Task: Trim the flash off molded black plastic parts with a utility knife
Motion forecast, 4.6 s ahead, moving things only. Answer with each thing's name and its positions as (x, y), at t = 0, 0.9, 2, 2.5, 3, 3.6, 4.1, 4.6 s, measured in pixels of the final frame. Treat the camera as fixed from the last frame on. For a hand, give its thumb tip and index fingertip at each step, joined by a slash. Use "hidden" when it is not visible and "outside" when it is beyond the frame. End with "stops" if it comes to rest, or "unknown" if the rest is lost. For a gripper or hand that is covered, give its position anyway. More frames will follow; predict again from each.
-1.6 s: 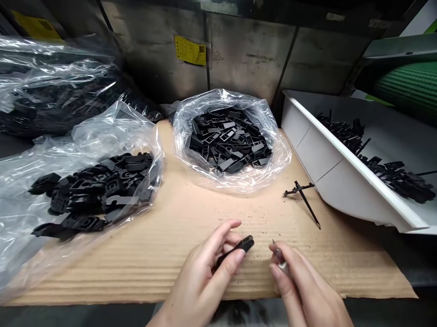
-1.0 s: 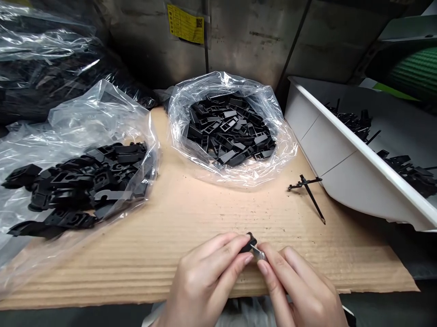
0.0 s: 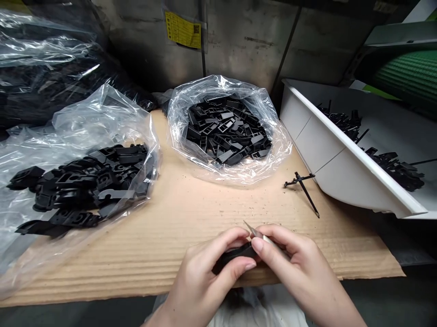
utility knife: (266, 241) hidden (322, 274) (307, 270) (274, 254) (256, 248) (258, 256) (279, 250)
flat black plastic lever with slot: (236, 255) (242, 253) (243, 254) (259, 250) (236, 241) (239, 241) (236, 243) (239, 252)
left hand: (246, 260)/(253, 243) (234, 238)/(239, 255) (235, 243)/(240, 261) (247, 244)/(248, 239) (237, 235)/(248, 248) (231, 247)/(247, 241) (231, 240)/(244, 251) (234, 242)/(245, 267)

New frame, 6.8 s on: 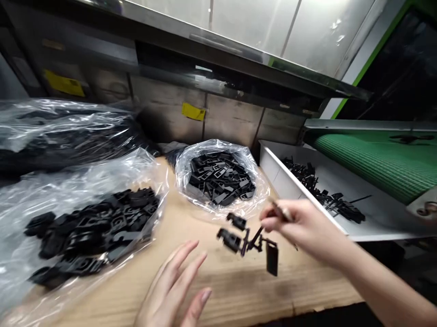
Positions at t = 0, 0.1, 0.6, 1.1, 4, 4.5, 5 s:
utility knife: (283, 212) (254, 236) (257, 247) (303, 264) hidden (272, 286) (273, 276)
black plastic sprue: (253, 241) (234, 265) (229, 270) (255, 256) hidden hidden hidden
black plastic hook buckle: (229, 240) (211, 282) (203, 284) (196, 285) (241, 283) (247, 288) (241, 283)
black plastic hook buckle: (236, 221) (211, 251) (205, 254) stops
flat black plastic lever with slot: (272, 259) (252, 273) (247, 272) (248, 272) (246, 255) stops
left hand: (200, 286)/(205, 255) (208, 290)/(212, 252) (211, 294)/(218, 259) (207, 296)/(214, 264) (242, 295)/(247, 273) (246, 295)/(257, 282) (243, 285)/(250, 280)
right hand: (265, 219)/(266, 231) (239, 248)/(238, 261) (241, 254)/(243, 273) (275, 251)/(276, 270) unknown

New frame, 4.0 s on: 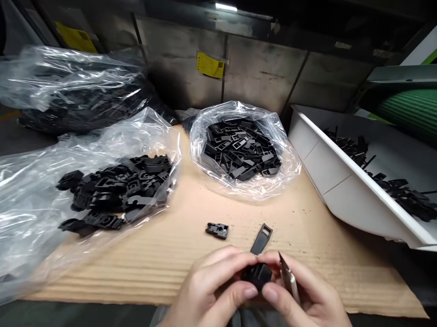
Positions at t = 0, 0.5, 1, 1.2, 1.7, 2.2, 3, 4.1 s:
utility knife: hidden (297, 288) (297, 270) (297, 264) (265, 269) (292, 269) hidden (271, 317)
black plastic hook buckle: (256, 275) (263, 280) (255, 271) (254, 270) (252, 270) (256, 269) (250, 268) (254, 284)
left hand: (256, 289)/(265, 266) (260, 284)/(275, 276) (258, 275)/(267, 271) (257, 274)/(265, 267) (244, 271)/(262, 258) (253, 273)/(270, 266) (251, 276)/(264, 261) (253, 289)/(273, 287)

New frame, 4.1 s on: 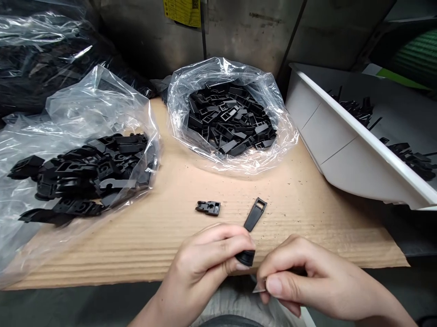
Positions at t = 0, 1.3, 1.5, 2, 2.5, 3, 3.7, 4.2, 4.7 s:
utility knife: (262, 285) (274, 241) (279, 244) (292, 294) (287, 266) (297, 264) (260, 253) (258, 244) (259, 245)
black plastic hook buckle: (244, 257) (241, 255) (242, 257) (243, 254) (242, 252) (244, 249) (241, 248) (244, 254) (244, 251)
left hand: (244, 261)/(263, 259) (248, 262)/(255, 266) (245, 261)/(260, 257) (235, 254)/(260, 247) (229, 249)/(251, 237) (246, 255)/(254, 238) (242, 251)/(255, 249) (244, 254)/(260, 255) (245, 256)/(261, 259)
right hand: (266, 280)/(266, 307) (273, 251)/(266, 238) (282, 258)/(270, 243) (255, 298)/(252, 261) (257, 263)/(253, 264) (267, 255)/(259, 263) (261, 261)/(246, 256) (261, 251)/(248, 261) (262, 247)/(258, 271)

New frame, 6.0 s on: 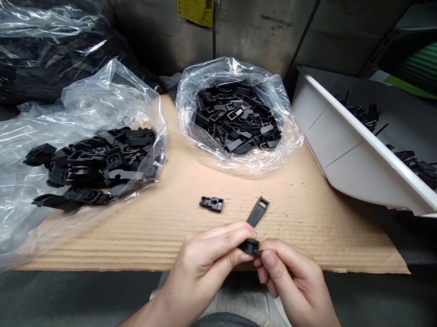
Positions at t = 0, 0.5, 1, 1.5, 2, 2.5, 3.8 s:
utility knife: (259, 253) (262, 260) (258, 258) (258, 250) (261, 252) (285, 269) (302, 254)
left hand: (248, 250)/(265, 248) (247, 245)/(263, 243) (246, 247)/(263, 246) (241, 249)/(259, 239) (234, 246)/(258, 239) (240, 248)/(257, 238) (251, 261)/(263, 250)
right hand: (261, 253)/(261, 283) (262, 257)/(256, 283) (256, 268)/(244, 262) (255, 261)/(243, 255) (267, 258)/(257, 268) (262, 271)/(257, 277) (282, 235)/(279, 247)

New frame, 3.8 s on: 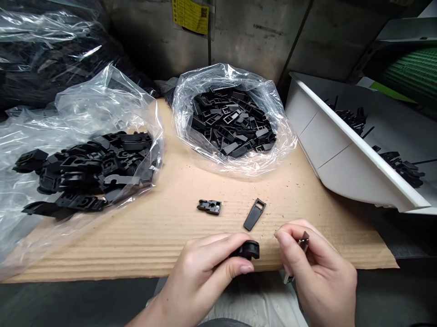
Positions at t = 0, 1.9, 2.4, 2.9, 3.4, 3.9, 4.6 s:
utility knife: (298, 253) hidden (263, 239) (258, 241) (277, 243) (278, 243) (255, 252)
black plastic hook buckle: (210, 207) (227, 225) (247, 254) (246, 245) (249, 239) (241, 240) (246, 244)
left hand: (250, 262)/(260, 250) (228, 226)/(238, 219) (249, 254)/(259, 249) (235, 252)/(255, 234) (242, 246)/(259, 232) (243, 257)/(250, 241) (239, 247)/(258, 238)

